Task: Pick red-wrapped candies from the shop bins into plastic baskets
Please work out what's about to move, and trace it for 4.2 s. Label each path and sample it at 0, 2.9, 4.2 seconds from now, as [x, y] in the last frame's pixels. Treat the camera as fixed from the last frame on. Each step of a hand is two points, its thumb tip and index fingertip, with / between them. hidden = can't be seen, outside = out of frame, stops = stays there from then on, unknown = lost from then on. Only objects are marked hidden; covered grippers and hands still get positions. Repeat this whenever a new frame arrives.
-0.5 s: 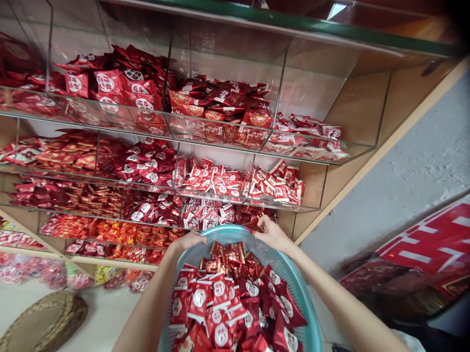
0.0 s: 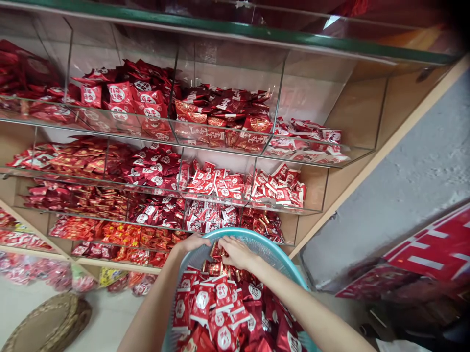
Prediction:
right hand: [225, 258]/[222, 251] [251, 226]/[251, 232] [232, 246]/[230, 238]

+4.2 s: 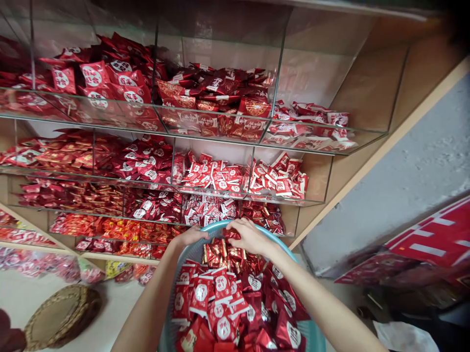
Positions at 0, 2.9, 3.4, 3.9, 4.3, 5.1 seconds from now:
right hand: [231, 239]/[228, 231] [246, 221]/[250, 218] [246, 220]/[249, 216] [243, 220]/[247, 218] [241, 219]/[246, 220] [255, 227]/[259, 223]

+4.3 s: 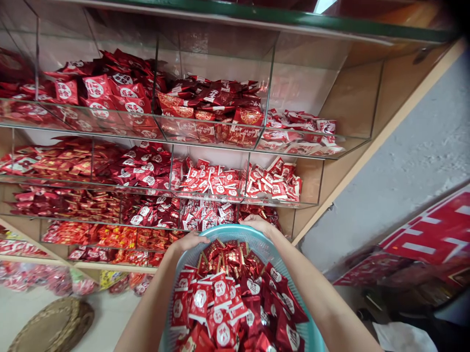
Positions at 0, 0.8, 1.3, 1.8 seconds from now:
right hand: [239, 223]/[244, 224] [253, 230]/[256, 226] [254, 239]/[254, 234] [248, 216]/[257, 219]

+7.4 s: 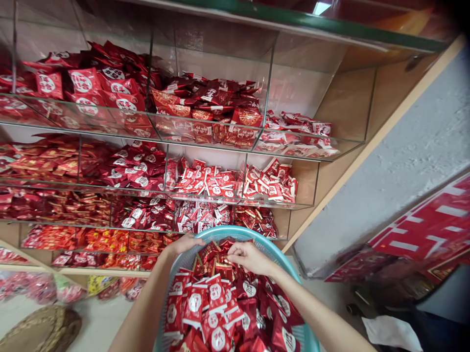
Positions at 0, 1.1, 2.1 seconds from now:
handful of red-gold candies: hidden [247, 219] [231, 249]
right hand: [228, 256]/[231, 259] [253, 228]/[244, 213] [235, 259]/[226, 234]

